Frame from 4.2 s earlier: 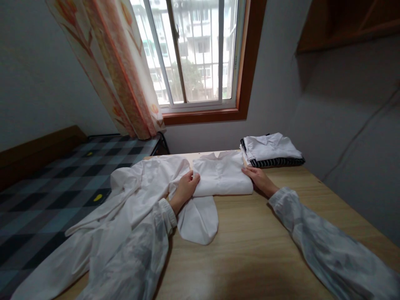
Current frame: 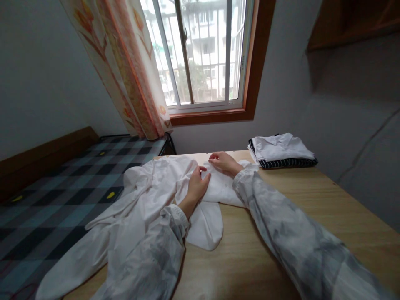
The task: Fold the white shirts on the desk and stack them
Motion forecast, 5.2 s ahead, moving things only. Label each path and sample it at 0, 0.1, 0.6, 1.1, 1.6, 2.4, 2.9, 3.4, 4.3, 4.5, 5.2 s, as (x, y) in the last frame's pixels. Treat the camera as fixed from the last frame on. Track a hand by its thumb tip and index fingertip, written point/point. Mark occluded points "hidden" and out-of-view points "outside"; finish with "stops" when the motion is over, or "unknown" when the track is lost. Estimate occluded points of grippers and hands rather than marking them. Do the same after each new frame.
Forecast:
folded white collared shirt: (221, 185) (220, 186) (221, 187) (221, 187) (221, 186) (221, 186) (221, 186) (222, 186) (221, 186) (221, 186) (231, 186)
left hand: (209, 174)/(207, 171) (208, 175)/(208, 172) (207, 176)/(210, 172) (207, 176)/(207, 165) (208, 173)/(210, 170) (208, 173)/(212, 168) (207, 172)/(212, 166) (205, 171)/(207, 170) (205, 170)/(208, 175) (205, 169)/(206, 176) (216, 181)/(218, 175)

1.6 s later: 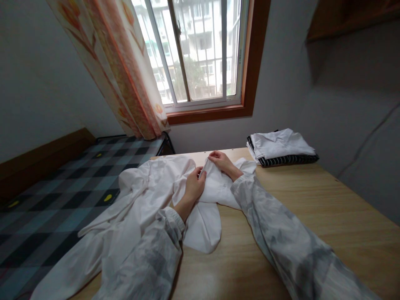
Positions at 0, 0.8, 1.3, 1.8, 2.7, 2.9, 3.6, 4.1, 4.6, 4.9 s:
folded white collared shirt: (219, 186) (220, 186) (220, 185) (220, 186) (220, 186) (220, 185) (229, 185) (227, 183) (226, 182) (230, 184)
left hand: (205, 172)/(208, 170) (206, 173)/(210, 167) (205, 171)/(210, 165) (203, 171)/(205, 170) (203, 170)/(206, 175) (203, 169)/(204, 176) (214, 180)/(216, 174) (211, 158)/(207, 162) (205, 157)/(207, 157) (226, 174)/(227, 164)
right hand: (208, 157)/(209, 158) (208, 159)/(206, 156) (209, 159)/(212, 162) (207, 158)/(216, 165) (206, 158)/(207, 162) (209, 153)/(208, 157) (239, 176)/(234, 166) (240, 178)/(234, 167) (240, 179)/(233, 169) (239, 181)/(231, 172)

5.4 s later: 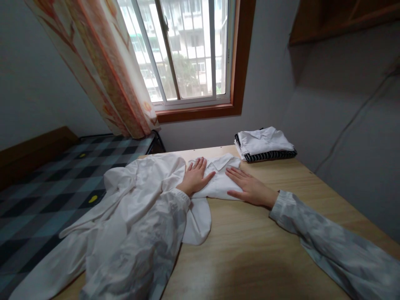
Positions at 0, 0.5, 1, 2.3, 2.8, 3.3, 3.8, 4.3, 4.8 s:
left hand: (214, 173)/(208, 161) (213, 175)/(206, 163) (209, 172)/(197, 162) (204, 191)/(210, 184) (207, 192)/(218, 183) (201, 194)/(210, 188) unknown
right hand: (227, 194)/(223, 173) (232, 174)/(226, 163) (233, 172)/(234, 161) (235, 194)/(227, 177) (235, 185)/(222, 181) (252, 185)/(239, 182) (260, 187)/(252, 186) (219, 170)/(218, 158) (227, 171)/(227, 159)

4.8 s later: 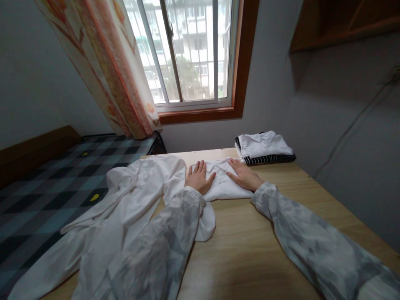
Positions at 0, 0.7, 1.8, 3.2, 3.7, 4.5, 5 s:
folded white collared shirt: (220, 180) (221, 179) (223, 181) (249, 139) (263, 143) stops
left hand: (215, 173)/(208, 163) (205, 172)/(195, 163) (204, 171)/(195, 163) (205, 166)/(203, 169) (206, 168)/(205, 170) (209, 169)/(206, 172) (209, 170)/(207, 172)
right hand: (227, 173)/(227, 161) (236, 170)/(238, 163) unknown

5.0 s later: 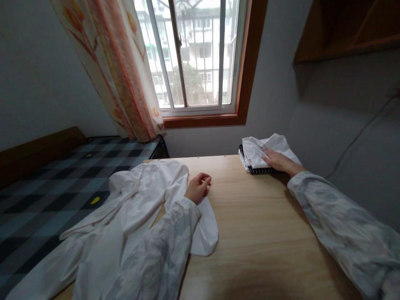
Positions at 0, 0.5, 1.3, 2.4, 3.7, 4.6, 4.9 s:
unfolded white long-sleeved shirt: (123, 212) (123, 212) (154, 203) (195, 208) (214, 215) (213, 224) (215, 223)
left hand: (214, 177)/(210, 180) (214, 177)/(211, 180) (167, 177)/(151, 174) (203, 181)/(203, 176) (169, 190)/(173, 184) (199, 180)/(197, 173) (207, 181)/(205, 177)
right hand: (263, 156)/(262, 150) (247, 181)/(245, 166) (239, 199)/(233, 186) (245, 197)/(245, 199) (271, 191)/(264, 188) (212, 177)/(218, 172) (215, 177)/(216, 178)

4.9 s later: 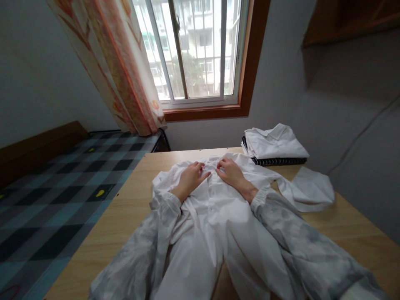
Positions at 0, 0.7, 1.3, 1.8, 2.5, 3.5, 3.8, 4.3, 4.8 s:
left hand: (209, 173)/(206, 169) (209, 173)/(212, 172) (207, 169)/(208, 168) (207, 166)/(209, 168) (210, 165)/(210, 166) (207, 169)/(212, 168) (211, 167)/(208, 170) stops

